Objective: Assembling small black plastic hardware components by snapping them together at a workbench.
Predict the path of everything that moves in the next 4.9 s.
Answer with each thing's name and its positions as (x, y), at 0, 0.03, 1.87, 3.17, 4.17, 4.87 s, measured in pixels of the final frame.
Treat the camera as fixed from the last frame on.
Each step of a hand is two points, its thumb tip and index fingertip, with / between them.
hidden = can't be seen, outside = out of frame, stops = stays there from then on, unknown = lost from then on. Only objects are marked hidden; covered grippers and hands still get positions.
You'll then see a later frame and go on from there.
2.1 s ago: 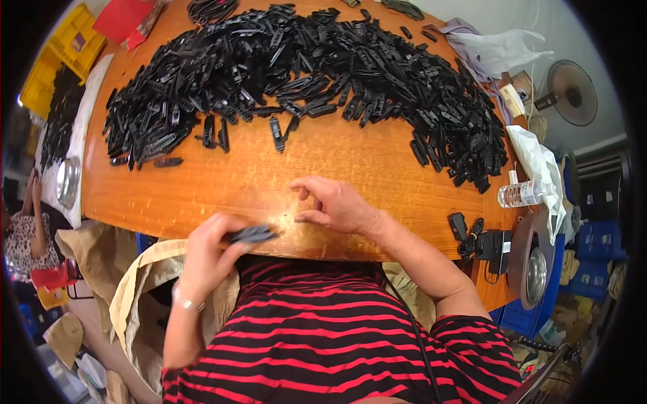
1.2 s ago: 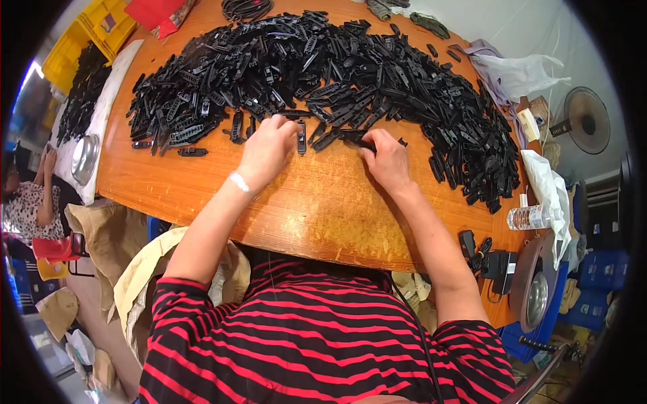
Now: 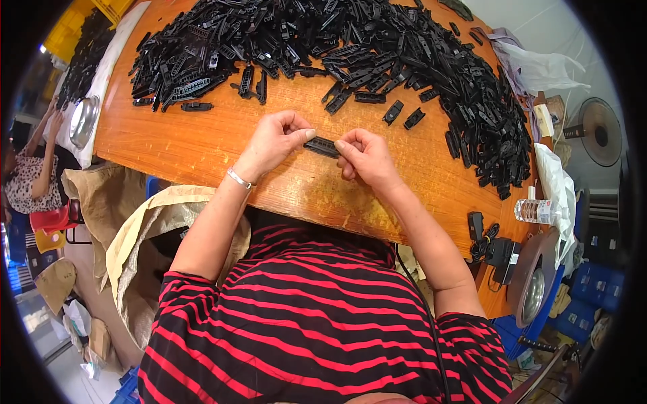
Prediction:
black plastic clip base: (339, 101) (339, 101) (318, 133) (323, 140) (318, 163) hidden
black plastic clip lever: (332, 92) (332, 92) (329, 90) (324, 135) (318, 160) hidden
left hand: (313, 131)/(310, 132) (313, 132)/(309, 133) (319, 97)/(312, 91) (314, 133)/(307, 133) (306, 166)/(305, 169) (240, 209)/(233, 199)
right hand: (337, 142)/(338, 146) (336, 142)/(338, 147) (323, 138)/(328, 130) (334, 126)/(336, 128) (328, 149)/(331, 151) (389, 119)/(385, 108)

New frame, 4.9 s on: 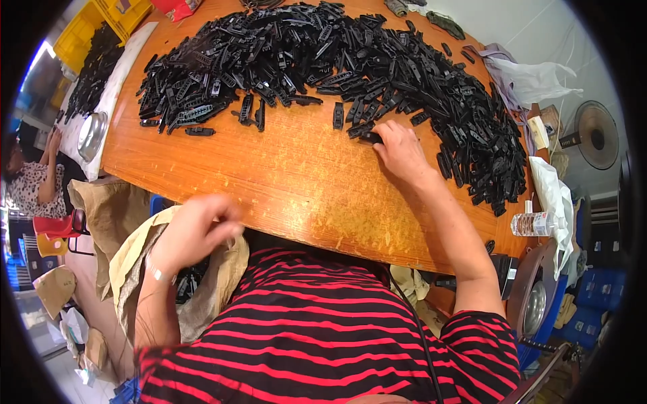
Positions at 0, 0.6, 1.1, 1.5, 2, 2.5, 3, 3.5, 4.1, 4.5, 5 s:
black plastic clip base: (373, 137) (318, 167) (322, 171) (322, 171) (325, 171) (326, 168) (289, 205) hidden hidden hidden hidden
black plastic clip lever: (306, 100) (307, 105) (315, 136) (325, 161) (326, 165) (326, 164) (288, 202) hidden hidden hidden hidden
black plastic clip base: (360, 129) (360, 129) (360, 129) (360, 129) (360, 129) (360, 129) (360, 129) (348, 133) (302, 165) (298, 171) (298, 171)
black plastic clip lever: (247, 109) (247, 109) (247, 109) (247, 109) (247, 109) (247, 109) (247, 109) (247, 109) (250, 125) (269, 146) (302, 162)
left hand: (236, 231)/(231, 221) (302, 107)/(302, 96) (334, 132)/(323, 128) (315, 153)/(310, 152) (317, 161)/(305, 161) (318, 161)/(302, 155) (273, 204)/(276, 199) (205, 260)/(200, 249) (244, 132)/(236, 124) (263, 154)/(254, 143) (294, 157)/(289, 154)
right hand: (380, 142)/(376, 131) (326, 161)/(335, 161) (331, 149)/(333, 146) (337, 159)/(338, 162) (334, 163)/(341, 165) (334, 163)/(344, 165) (319, 179)/(324, 180) (354, 135)/(356, 127) (312, 172)/(314, 168) (298, 149)/(304, 140) (313, 159)/(319, 163)

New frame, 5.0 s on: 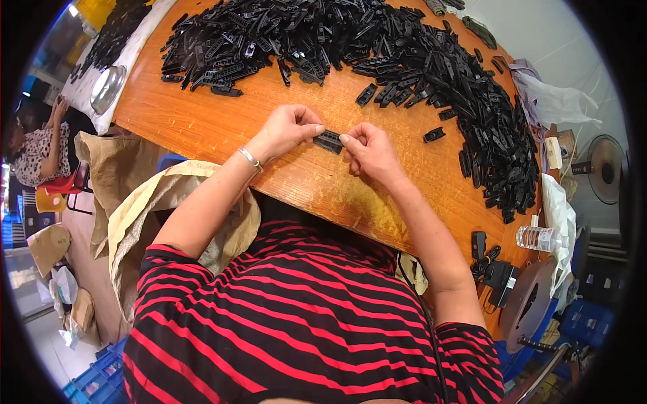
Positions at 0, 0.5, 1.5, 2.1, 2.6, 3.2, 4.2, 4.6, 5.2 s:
black plastic clip base: (328, 145) (323, 144) (320, 160) hidden hidden hidden hidden hidden hidden
black plastic clip lever: (331, 136) (324, 141) (320, 156) hidden hidden hidden hidden hidden hidden
black plastic clip base: hidden hidden hidden (367, 98) (350, 125) (332, 139) (333, 140) (332, 142) (319, 155)
black plastic clip lever: (284, 72) (284, 72) (284, 72) (284, 72) (285, 77) (298, 102) (335, 134) (332, 136) (319, 152)
left hand: (323, 130)/(317, 126) (317, 130)/(312, 131) (317, 153)/(319, 149) (192, 226)/(189, 209) (274, 82)/(282, 74) (289, 105)/(285, 96) (329, 125)/(323, 125) (324, 129)/(315, 127) (306, 148)/(293, 145)
right hand: (342, 135)/(347, 140) (334, 142)/(339, 147) (335, 151)/(342, 153) (380, 104)/(373, 88) (360, 130)/(364, 123) (339, 148)/(349, 142) (343, 130)/(348, 134) (337, 136)/(346, 141) (335, 144)/(349, 148)

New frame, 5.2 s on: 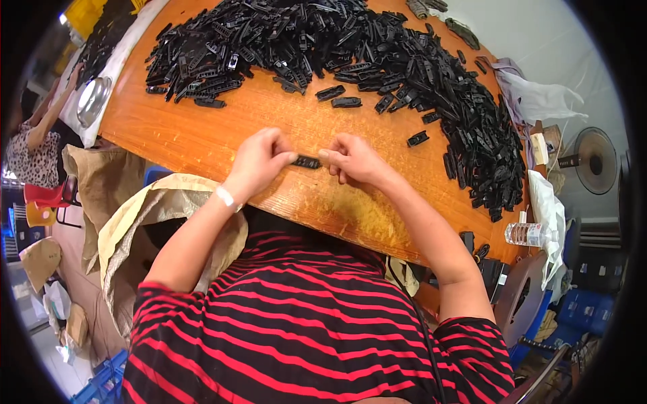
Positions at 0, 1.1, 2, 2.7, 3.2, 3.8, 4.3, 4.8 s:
black plastic clip base: (346, 102) (330, 150) (320, 152) (318, 152) (318, 152) (208, 237) hidden hidden
black plastic clip lever: hidden (298, 94) (314, 122) (320, 147) (319, 149) (208, 233) hidden hidden
black plastic clip base: (418, 138) (418, 138) (418, 138) (418, 138) (418, 138) (421, 141) (339, 138) (306, 150)
left hand: (293, 157)/(280, 154) (292, 95)/(295, 87) (321, 105)/(313, 106) (313, 135)/(307, 135) (312, 138)/(301, 137) (193, 230)/(184, 223) (248, 167)/(243, 158) (274, 114)/(275, 104)
right hand: (322, 152)/(336, 155) (335, 145)/(336, 140) (327, 129)/(330, 123) (327, 146)/(332, 151) (326, 147)/(337, 150) (423, 144)/(421, 130) (346, 144)/(348, 135) (308, 159)/(316, 149)

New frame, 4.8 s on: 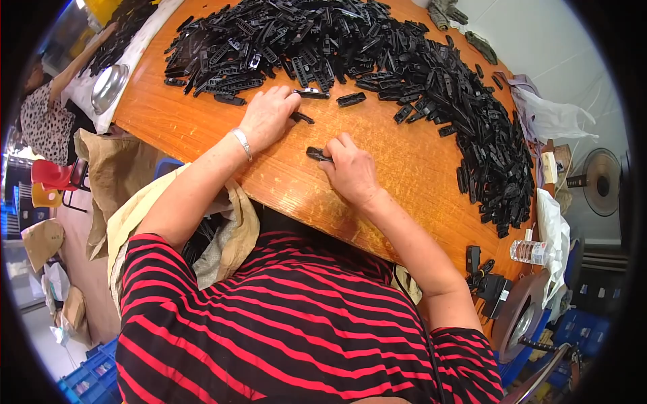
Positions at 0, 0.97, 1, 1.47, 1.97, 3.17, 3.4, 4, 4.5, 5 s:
black plastic clip lever: (300, 116) (316, 152) (316, 152) (318, 152) (314, 156) hidden hidden hidden hidden hidden
black plastic clip base: (351, 99) (351, 99) (351, 99) (351, 99) (351, 99) (347, 101) (336, 121) (332, 139) stops
black plastic clip lever with metal insert: (312, 94) (312, 94) (312, 94) (312, 94) (312, 94) (314, 96) (310, 106) (334, 127) (331, 135) (332, 134)
left hand: (288, 117)/(290, 106) (308, 143)/(301, 142) (308, 142)/(301, 142) (310, 145)/(300, 143) (307, 149)/(297, 145) (310, 98)/(309, 88) (303, 108)/(299, 100) (324, 126)/(319, 126) (324, 127)/(315, 127) (325, 128)/(313, 124)
right hand: (321, 163)/(329, 154) (328, 150)/(329, 152) (328, 150)/(330, 152) (328, 152)/(332, 154) (324, 155)/(333, 156) (353, 105)/(354, 94) (338, 129)/(343, 116) (344, 120)/(345, 125) (338, 131)/(345, 136) (339, 133)/(349, 137)

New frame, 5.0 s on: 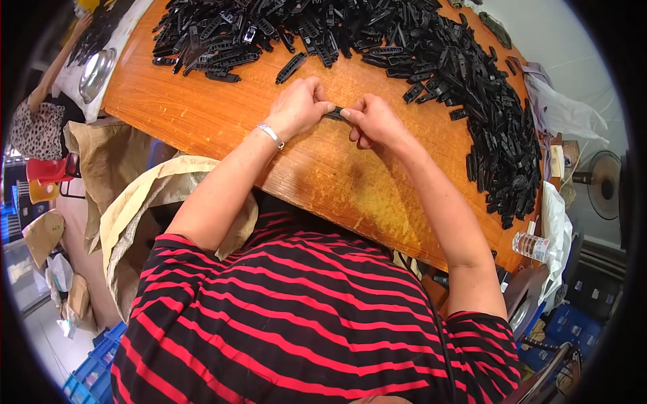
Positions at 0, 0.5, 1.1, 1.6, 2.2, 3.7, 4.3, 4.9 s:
black plastic clip base: (336, 115) (324, 167) hidden hidden hidden hidden hidden hidden
black plastic clip lever with metal insert: (337, 111) (324, 164) hidden hidden hidden hidden hidden hidden
beige woven sack: (172, 215) (172, 215) (175, 229) (175, 226) (163, 219) (192, 206) stops
bunch of black plastic clip levers: hidden hidden hidden hidden hidden (249, 62) (285, 80) (286, 84)
bunch of black plastic clip bases: hidden hidden hidden hidden hidden (427, 28) (433, 27) (413, 60)
left hand: (329, 105)/(316, 100) (328, 152)/(326, 154) (185, 214)/(178, 202) (223, 218)/(218, 196) (181, 192)/(175, 177) (234, 63)/(223, 46) (275, 88)/(274, 60) (275, 87)/(274, 61)
right hand: (344, 110)/(355, 115) (334, 155)/(340, 155) (235, 238)/(215, 226) (231, 235)/(229, 229) (237, 231)/(237, 226) (329, 156)/(328, 153) (417, 26)/(418, 22) (395, 46)/(402, 34)

